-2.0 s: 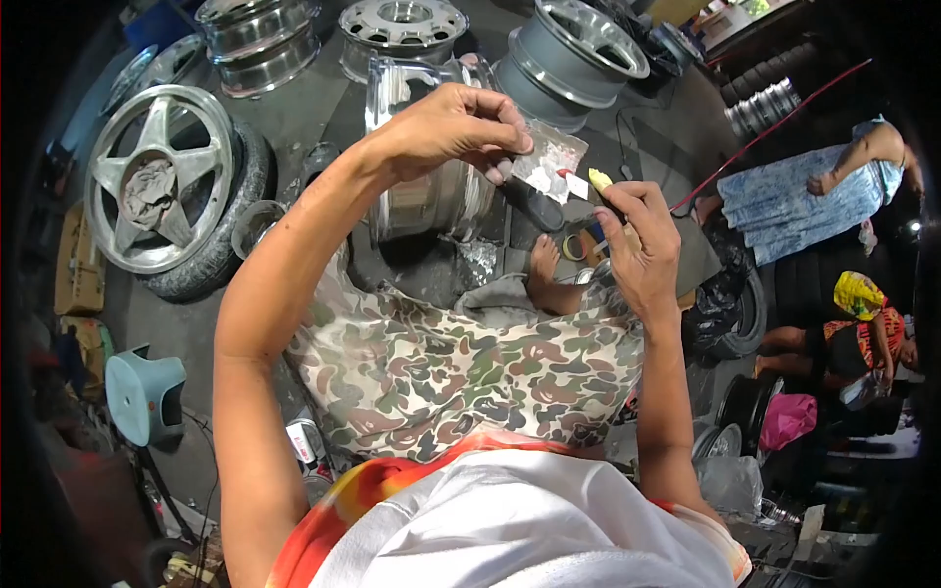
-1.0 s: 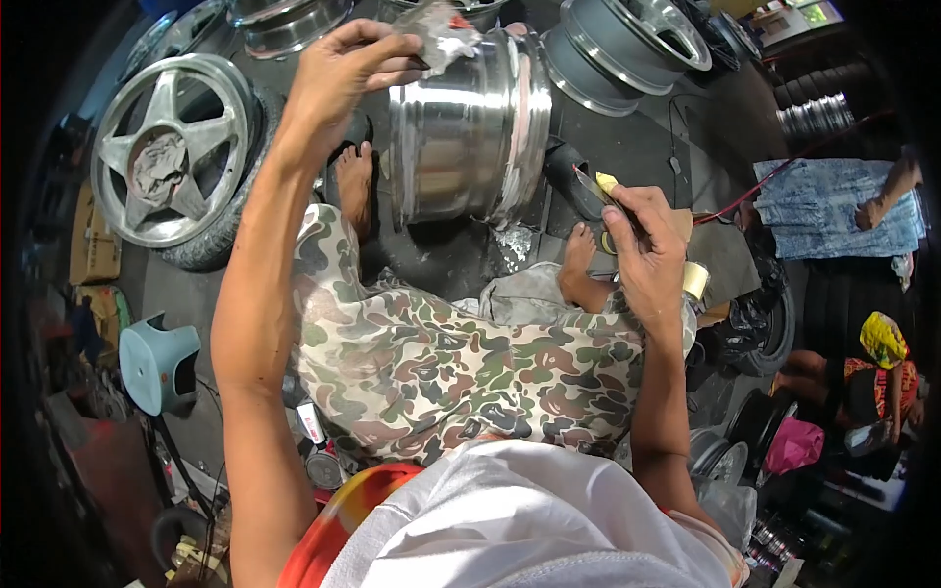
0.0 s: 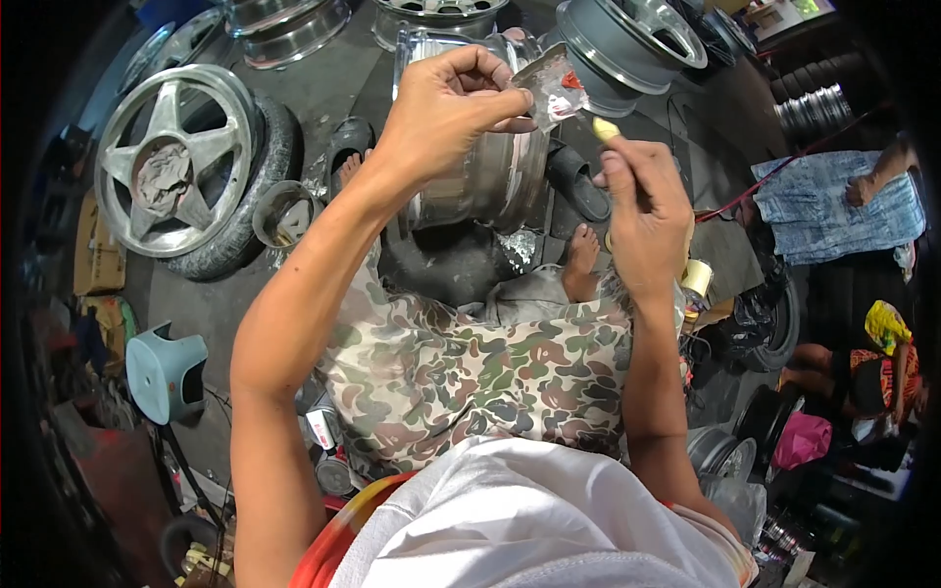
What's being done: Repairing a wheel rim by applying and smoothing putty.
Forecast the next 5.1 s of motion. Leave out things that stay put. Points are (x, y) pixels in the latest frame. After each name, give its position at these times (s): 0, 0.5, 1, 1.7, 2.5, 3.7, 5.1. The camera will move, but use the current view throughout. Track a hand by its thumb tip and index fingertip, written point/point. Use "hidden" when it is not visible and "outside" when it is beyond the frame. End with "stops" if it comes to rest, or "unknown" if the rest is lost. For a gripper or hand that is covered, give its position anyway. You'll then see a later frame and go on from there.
small square putty mixing plate: (551, 87) (576, 103) (565, 103) (562, 120) (570, 125) (492, 60) (542, 126)
thin metal putty blade: (594, 122) (596, 148) (590, 142) (594, 164) (592, 167) (597, 174) (587, 156)
left hand: (532, 95)/(519, 90) (547, 109)/(538, 99) (539, 108)/(525, 107) (540, 129)/(530, 126) (549, 129)/(539, 125) (457, 44)/(461, 39) (519, 123)/(512, 121)
right hand: (602, 157)/(602, 142) (608, 159)/(589, 152) (591, 160)/(602, 143) (602, 186)/(600, 174) (603, 181)/(595, 168) (603, 205)/(613, 189) (595, 186)/(607, 168)

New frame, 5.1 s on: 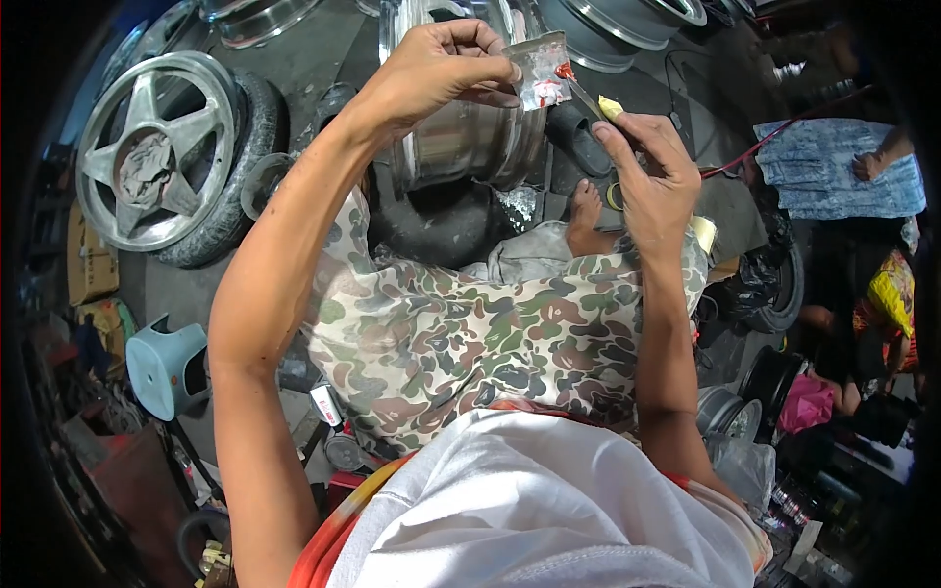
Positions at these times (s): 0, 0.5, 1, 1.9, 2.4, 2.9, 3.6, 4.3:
small square putty mixing plate: (540, 71) (545, 61) (556, 61) (572, 68) (585, 64) (581, 61) (583, 63) (602, 77)
thin metal putty blade: (590, 101) (568, 116) (572, 113) (583, 120) (605, 104) (595, 113) (609, 111) (619, 128)
left hand: (514, 68)/(506, 66) (523, 69)/(514, 64) (530, 64)/(523, 60) (544, 69)/(537, 64) (552, 66)/(542, 66) (556, 66)/(543, 59) (555, 66)/(547, 61) (567, 74)/(559, 69)
right hand: (600, 132)/(611, 114) (591, 145)/(597, 129) (598, 136)/(602, 119) (594, 138)/(594, 128) (608, 132)/(623, 121) (611, 144)/(621, 132) (619, 140)/(629, 126) (632, 137)/(628, 124)

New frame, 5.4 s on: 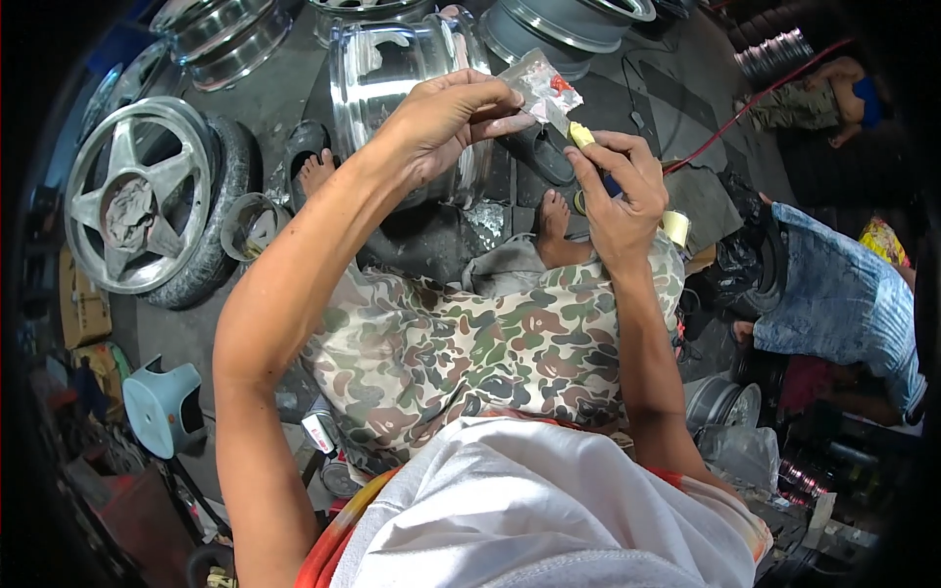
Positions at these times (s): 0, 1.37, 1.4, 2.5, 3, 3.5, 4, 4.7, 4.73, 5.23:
small square putty mixing plate: (540, 87) (546, 95) (544, 92) (528, 85) (531, 92) (538, 91) (515, 78) (519, 81) (515, 80) (459, 236)
thin metal putty blade: (565, 126) (555, 143) (555, 142) (566, 122) (558, 131) (558, 134) (564, 124) (557, 117) (554, 117) (722, 227)
left hand: (510, 94)/(504, 93) (519, 101)/(511, 96) (516, 96)/(508, 92) (506, 91)/(499, 84) (509, 92)/(498, 90) (517, 93)/(504, 97) (498, 81)/(483, 85) (507, 91)/(496, 89) (504, 92)/(493, 90) (455, 228)/(455, 220)
right hand: (576, 157)/(584, 147) (567, 161)/(567, 150) (569, 162)/(568, 150) (575, 154)/(582, 143) (574, 149)/(576, 139) (572, 143)/(567, 134) (583, 141)/(577, 130) (576, 148)/(582, 135) (575, 151)/(581, 137) (714, 247)/(718, 243)

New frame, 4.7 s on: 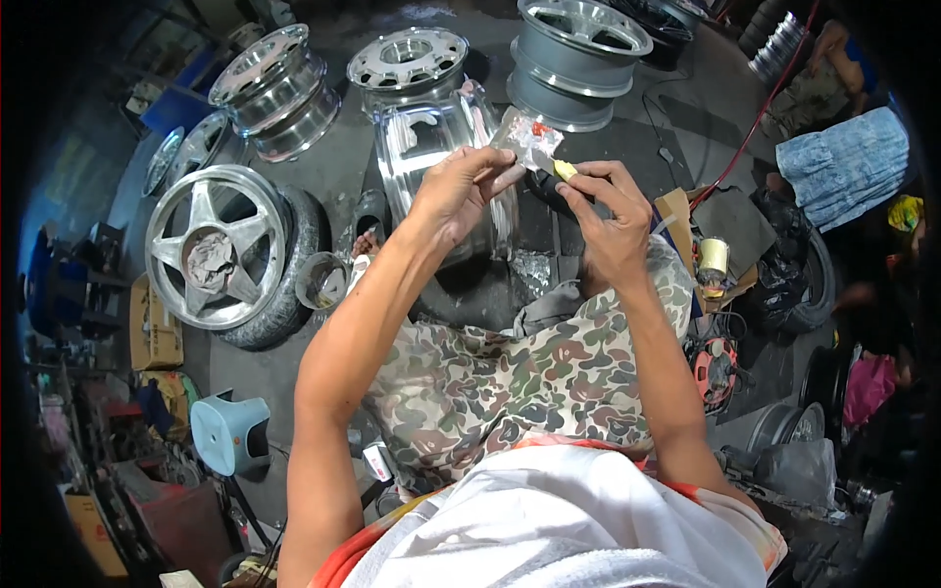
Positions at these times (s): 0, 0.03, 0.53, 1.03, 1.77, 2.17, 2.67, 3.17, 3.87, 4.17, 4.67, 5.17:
small square putty mixing plate: (528, 140) (525, 139) (506, 286) (484, 295) (460, 306) (460, 306) (460, 306) (460, 306) (470, 306) (464, 308) (411, 249) (429, 236)
thin metal putty blade: (550, 166) (548, 167) (751, 239) (747, 260) (740, 285) (560, 232) (556, 268) (590, 270) (639, 273) stops
grey cloth rag: (548, 309) (548, 309) (548, 309) (548, 309) (539, 312) (524, 290) (527, 289) (521, 292) (503, 308) stops
chrome wheel rim with putty patches: (444, 173) (444, 173) (444, 173) (444, 173) (444, 173) (444, 173) (444, 173) (444, 173) (444, 173) (444, 173) (430, 190) (438, 211)
left hand: (505, 153)/(497, 152) (503, 154)/(496, 153) (496, 276)/(496, 269) (492, 301)/(492, 301) (521, 318)/(520, 313) (522, 264)/(524, 257) (538, 269)/(532, 274) (524, 292)/(526, 296) (464, 293)/(462, 280) (455, 307)/(454, 300) (394, 238)/(387, 237) (402, 225)/(407, 231)
right hand: (568, 190)/(570, 177) (568, 193)/(570, 180) (738, 260)/(743, 255) (576, 244)/(579, 245) (734, 294)/(734, 292) (568, 235)/(574, 231) (550, 268)/(556, 269) (541, 293)/(544, 291) (553, 317)/(549, 294) (507, 253)/(516, 221) (487, 235)/(497, 202) (507, 227)/(521, 179)

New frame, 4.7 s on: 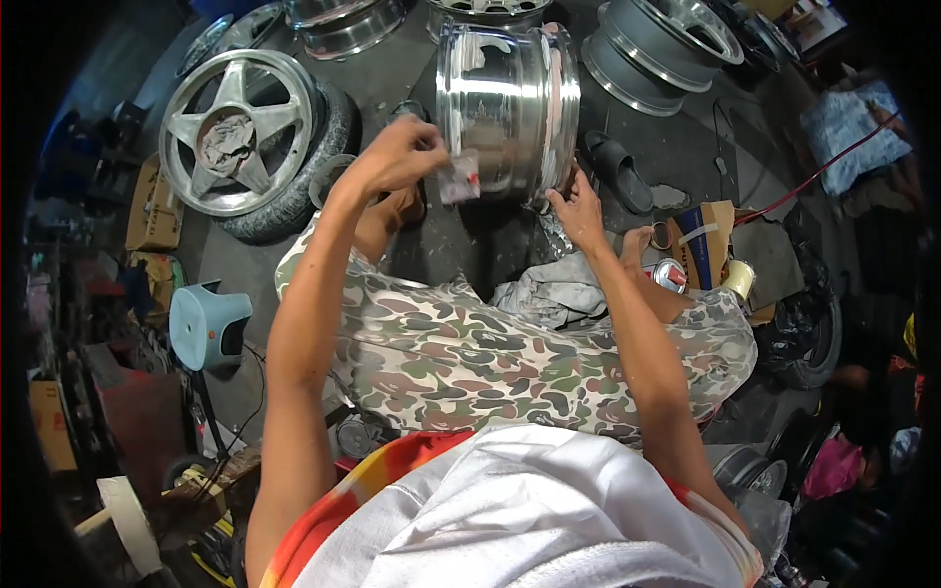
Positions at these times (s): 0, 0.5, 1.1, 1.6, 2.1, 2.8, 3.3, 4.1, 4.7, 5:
small square putty mixing plate: (459, 178) (486, 169) (565, 25) (568, 70) (575, 62) hidden hidden hidden hidden hidden
chrome wheel rim with putty patches: (507, 115) (514, 142) (505, 143) (505, 152) stops
left hand: (443, 159)/(435, 156) (458, 146)/(462, 155) (517, 18)/(521, 24) (534, 61)/(534, 62) (535, 64)/(539, 68) (467, 16)/(467, 15) stops
right hand: (549, 191)/(570, 159) (577, 190)/(609, 144) (581, 183)/(617, 146) (615, 106)/(635, 38) (595, 101)/(604, 31) (602, 107)/(565, 61) (601, 143)/(554, 99) (595, 172)/(541, 143) (592, 136)/(542, 102) (590, 170)/(540, 140)

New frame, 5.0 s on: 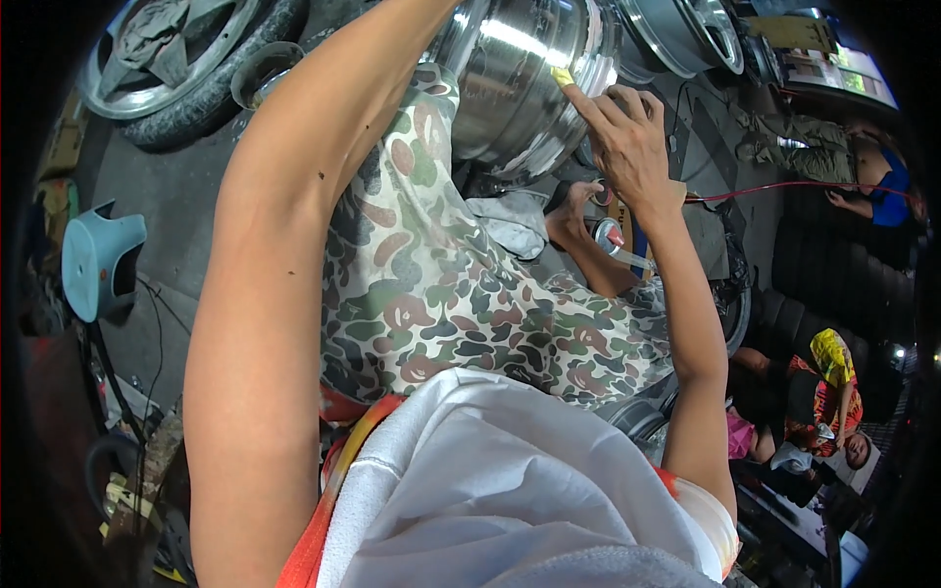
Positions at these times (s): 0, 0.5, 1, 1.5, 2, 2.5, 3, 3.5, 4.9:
small square putty mixing plate: hidden hidden hidden hidden hidden hidden hidden (575, 10) outside
chrome wheel rim with putty patches: (525, 81) (525, 81) (525, 81) (525, 81) (525, 81) (525, 81) (525, 81) (521, 111) (524, 109)
right hand: (598, 125)/(565, 80) (576, 156)/(538, 132) (622, 58)/(607, 10) (571, 129)/(581, 78) (625, 144)/(638, 108) (629, 97)/(617, 56) (598, 168)/(571, 135) (652, 116)/(680, 82) (641, 73)/(611, 27)

